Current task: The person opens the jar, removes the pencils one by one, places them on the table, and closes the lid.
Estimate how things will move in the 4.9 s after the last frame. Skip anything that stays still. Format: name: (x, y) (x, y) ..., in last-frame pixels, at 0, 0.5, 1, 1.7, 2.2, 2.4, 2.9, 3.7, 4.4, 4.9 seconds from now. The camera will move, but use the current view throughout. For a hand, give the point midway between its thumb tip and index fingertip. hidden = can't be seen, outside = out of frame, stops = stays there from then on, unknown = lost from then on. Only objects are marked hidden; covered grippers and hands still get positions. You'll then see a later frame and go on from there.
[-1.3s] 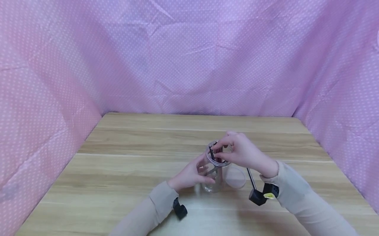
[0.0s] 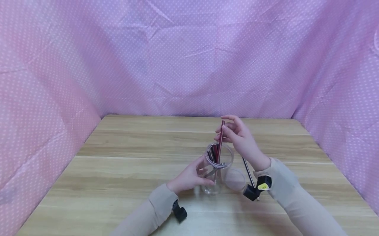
red striped pencil: (220, 147) (218, 145) (220, 141) (224, 138) (226, 137) (230, 135) (243, 150) (256, 165) stops
right hand: (220, 122) (216, 119) (217, 108) (223, 109) (229, 108) (232, 110) (239, 123) (250, 139) (254, 143) (251, 147)

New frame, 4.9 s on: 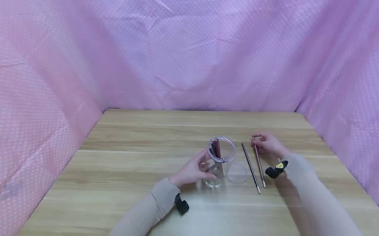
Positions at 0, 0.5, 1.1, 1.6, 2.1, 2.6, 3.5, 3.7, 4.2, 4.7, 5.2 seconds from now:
right hand: (253, 140) (249, 141) (246, 143) (246, 146) (246, 147) (250, 141) (231, 130) (229, 134) (223, 154) (221, 164) (227, 168)

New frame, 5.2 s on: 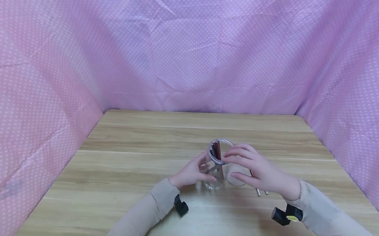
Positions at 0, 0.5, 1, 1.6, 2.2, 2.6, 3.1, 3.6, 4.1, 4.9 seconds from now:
black striped pencil: (216, 167) (214, 162) (214, 161) (215, 160) (216, 161) (212, 160) (212, 160) (211, 159) (215, 147) (219, 139)
right hand: (226, 168) (223, 153) (218, 154) (228, 153) (228, 154) (218, 150) (217, 150) (215, 151) (219, 129) (222, 111)

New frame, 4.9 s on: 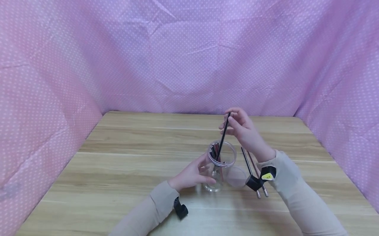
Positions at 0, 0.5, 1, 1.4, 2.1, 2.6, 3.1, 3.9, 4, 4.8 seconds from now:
black striped pencil: (221, 143) (226, 137) (230, 135) (239, 129) (255, 148) (261, 159) (264, 165) (263, 168) stops
right hand: (226, 115) (229, 104) (225, 103) (232, 99) (247, 120) (254, 134) (256, 142) (254, 146) (253, 146) (250, 147)

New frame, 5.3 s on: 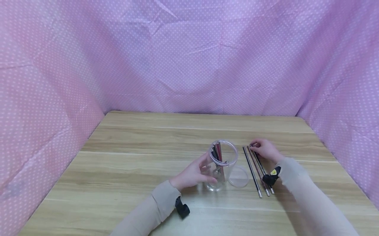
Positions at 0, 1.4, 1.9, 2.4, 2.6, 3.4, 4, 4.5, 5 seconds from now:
right hand: (250, 149) (251, 138) (243, 136) (238, 140) (235, 146) (235, 168) (234, 171) stops

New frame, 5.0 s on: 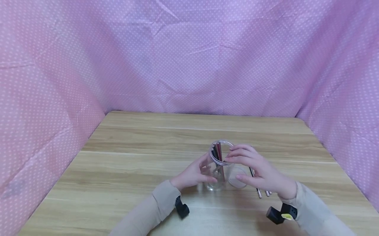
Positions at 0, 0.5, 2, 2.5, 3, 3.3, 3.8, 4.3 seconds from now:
red striped pencil: (217, 168) (215, 163) (214, 161) (213, 160) (216, 150) (223, 144) (226, 146) (228, 145)
right hand: (229, 169) (223, 155) (215, 157) (216, 154) (220, 134) (227, 119) (228, 114) (229, 113)

